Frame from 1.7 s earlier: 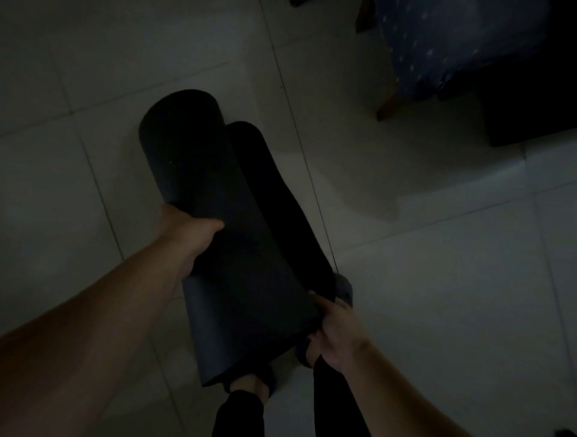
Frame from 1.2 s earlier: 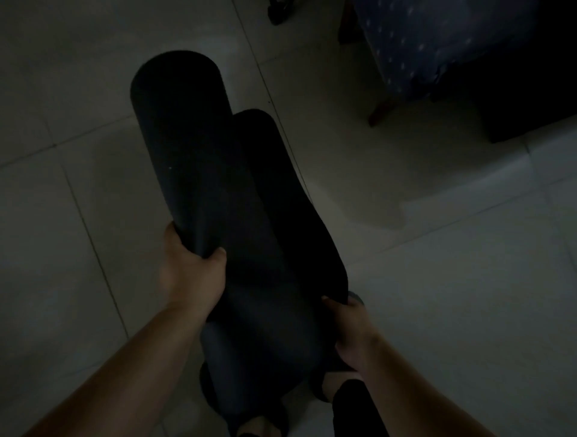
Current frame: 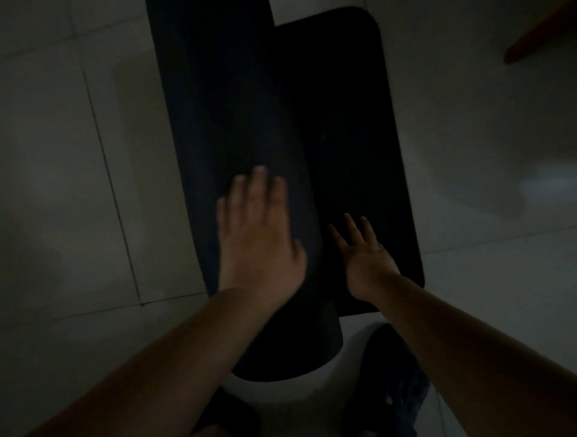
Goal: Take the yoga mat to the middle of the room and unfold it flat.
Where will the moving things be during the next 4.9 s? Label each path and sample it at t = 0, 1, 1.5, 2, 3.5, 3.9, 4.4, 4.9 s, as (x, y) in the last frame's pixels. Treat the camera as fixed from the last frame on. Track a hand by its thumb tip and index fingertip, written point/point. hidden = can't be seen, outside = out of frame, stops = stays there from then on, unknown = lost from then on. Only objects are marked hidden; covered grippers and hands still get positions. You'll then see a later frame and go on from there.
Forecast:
black yoga mat: (284, 171) (225, 189) (142, 202) (160, 196) outside (57, 227) (36, 234) outside
left hand: (299, 240)/(276, 175) (126, 331)/(135, 281) (14, 331)/outside (133, 326)/(136, 280) outside (7, 317)/(22, 278) outside outside
right hand: (343, 273)/(331, 223) (330, 294)/(328, 228) (241, 327)/(253, 274) (211, 319)/(196, 267) (50, 336)/(69, 284) (85, 297)/(79, 257) (72, 316)/(73, 258) (43, 305)/(46, 263)

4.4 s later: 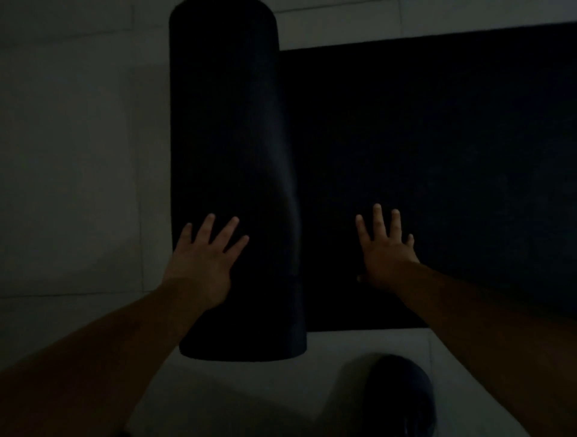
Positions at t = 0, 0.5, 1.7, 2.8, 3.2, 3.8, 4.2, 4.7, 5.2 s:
black yoga mat: (374, 180) (325, 217) (184, 221) (164, 212) (133, 214) (312, 174) stops
left hand: (237, 271)/(249, 230) (131, 254)/(129, 235) (17, 224)/outside outside outside (25, 305)/(23, 287) outside unknown
right hand: (355, 280)/(359, 217) (340, 261)/(338, 218) (193, 274)/(198, 226) (147, 277)/(156, 226) (106, 299)/(79, 257) (86, 305)/(105, 278) (33, 387)/(76, 355) unknown

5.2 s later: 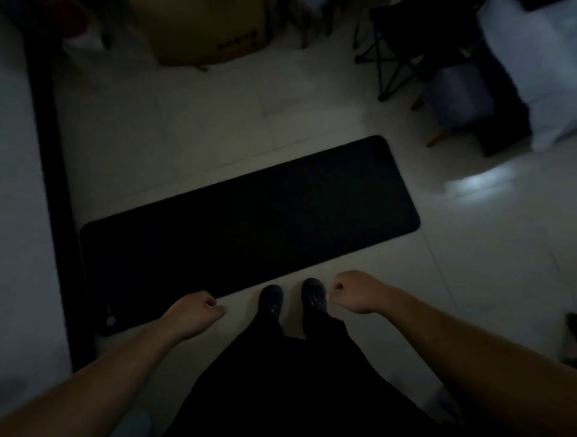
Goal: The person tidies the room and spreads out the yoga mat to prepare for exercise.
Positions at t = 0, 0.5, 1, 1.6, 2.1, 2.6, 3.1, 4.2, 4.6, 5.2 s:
left hand: (228, 306)/(217, 304) (221, 259)/(210, 258) (441, 262)/(433, 261) (475, 202)/(483, 195) outside outside outside outside outside outside
right hand: (328, 294)/(344, 299) (414, 356)/(418, 370) outside outside outside outside outside outside outside outside

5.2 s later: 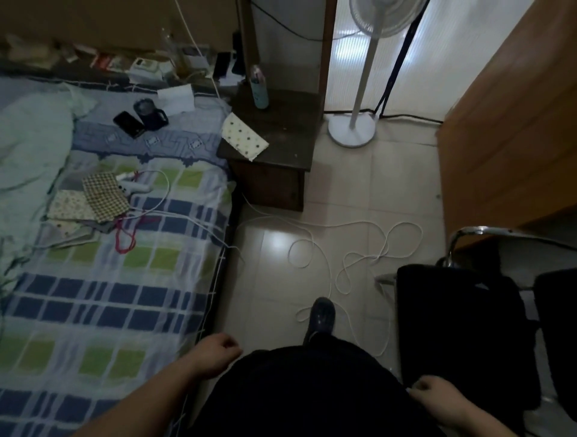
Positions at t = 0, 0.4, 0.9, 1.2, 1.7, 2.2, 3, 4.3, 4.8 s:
cream polka-dot cloth: (243, 136) (243, 136) (243, 136) (243, 136) (241, 138) (244, 140) (254, 175) (323, 413) outside
teal water bottle with pink strap: (259, 88) (259, 88) (259, 88) (259, 88) (260, 94) (261, 90) (297, 89) (169, 272) (77, 375)
left hand: (241, 349)/(237, 357) (246, 259)/(245, 266) (223, 180)/(218, 183) (222, 120)/(219, 125) (235, 132)/(226, 145) (237, 135)/(232, 146) (245, 167)/(243, 178) (310, 435)/(318, 433) outside
right hand: (405, 395)/(416, 405) (370, 223)/(377, 229) (331, 169)/(339, 175) (308, 123)/(313, 126) (259, 100)/(268, 90) (253, 90)/(258, 86) (284, 95)/(285, 90) (175, 302)/(159, 290) (91, 403)/(80, 395)

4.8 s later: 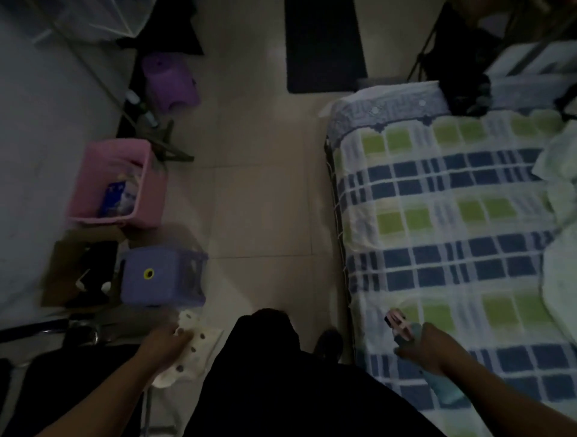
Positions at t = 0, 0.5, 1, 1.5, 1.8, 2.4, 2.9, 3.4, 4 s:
cream polka-dot cloth: (190, 350) (165, 262) (189, 159) (186, 101) (186, 86) outside outside (251, 37) (268, 57)
teal water bottle with pink strap: (428, 362) (338, 220) (343, 161) (328, 48) (308, 15) outside outside (280, 29) (276, 37)
left hand: (190, 333)/(186, 334) (167, 239)/(165, 247) (190, 144)/(190, 152) (184, 84)/(181, 93) (186, 70)/(185, 81) outside outside (250, 31)/(250, 35) (265, 55)/(264, 55)
right hand: (395, 352)/(414, 342) (316, 225)/(332, 219) (325, 171)/(341, 163) (314, 65)/(319, 59) (296, 31)/(300, 27) (293, 1)/(296, 2) outside (273, 31)/(282, 37) (272, 44)/(276, 41)

